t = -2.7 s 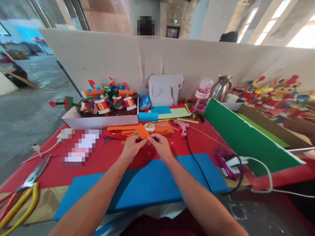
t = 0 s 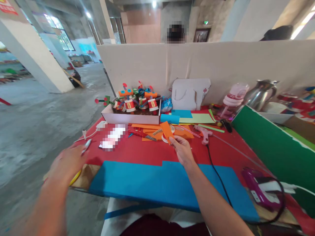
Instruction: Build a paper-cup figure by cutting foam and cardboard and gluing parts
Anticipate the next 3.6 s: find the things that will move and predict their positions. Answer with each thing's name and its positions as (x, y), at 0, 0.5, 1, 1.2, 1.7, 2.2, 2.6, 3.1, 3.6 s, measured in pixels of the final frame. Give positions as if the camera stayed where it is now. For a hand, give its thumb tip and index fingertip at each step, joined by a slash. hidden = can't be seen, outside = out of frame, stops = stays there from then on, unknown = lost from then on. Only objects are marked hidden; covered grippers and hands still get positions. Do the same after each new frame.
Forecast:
large scissors with red and yellow handles: hidden (70, 163) (119, 168) (136, 169) (145, 163) stops
orange foam strip: (167, 131) (163, 136) (161, 142) (163, 143) (161, 141) stops
right hand: (170, 137)/(169, 139) (166, 140)/(167, 141) (163, 149)/(164, 150) (165, 148)/(165, 150) (164, 150)/(164, 152) stops

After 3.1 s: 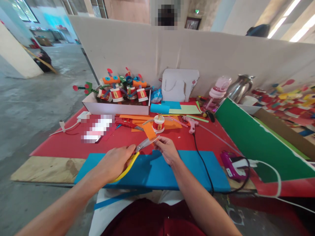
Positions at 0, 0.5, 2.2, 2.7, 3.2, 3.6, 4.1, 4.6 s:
large scissors with red and yellow handles: (135, 151) (135, 152) hidden (49, 157) stops
orange foam strip: (149, 131) (148, 130) (150, 141) stops
small orange foam piece: hidden hidden (155, 139) (161, 135) (159, 128) (159, 129) (158, 128) (155, 127)
right hand: (153, 139)/(153, 141) (153, 139)/(152, 140) (153, 138)/(153, 140) (160, 134)/(162, 135) (159, 127)/(160, 128) (162, 125)/(161, 128) (158, 127)/(159, 130) (157, 127)/(158, 129)

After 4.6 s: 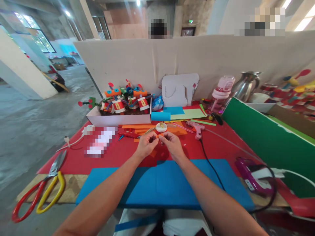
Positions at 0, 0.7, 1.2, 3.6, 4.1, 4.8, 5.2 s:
large scissors with red and yellow handles: (51, 176) (51, 176) (51, 176) (134, 149) (171, 142) stops
small orange foam piece: (158, 136) (161, 138) (161, 139) (186, 127) (196, 128) (191, 128) (191, 128)
left hand: (160, 139)/(157, 142) (161, 140)/(157, 143) (165, 142)/(160, 146) (148, 152)/(152, 146) (169, 149)/(174, 144) (165, 149)/(170, 144) (166, 149)/(170, 144)
right hand: (159, 136)/(161, 138) (165, 132)/(163, 137) (163, 135)/(165, 138) (186, 125)/(189, 127) (201, 128)/(201, 129) (192, 129)/(193, 131) (190, 130)/(190, 131)

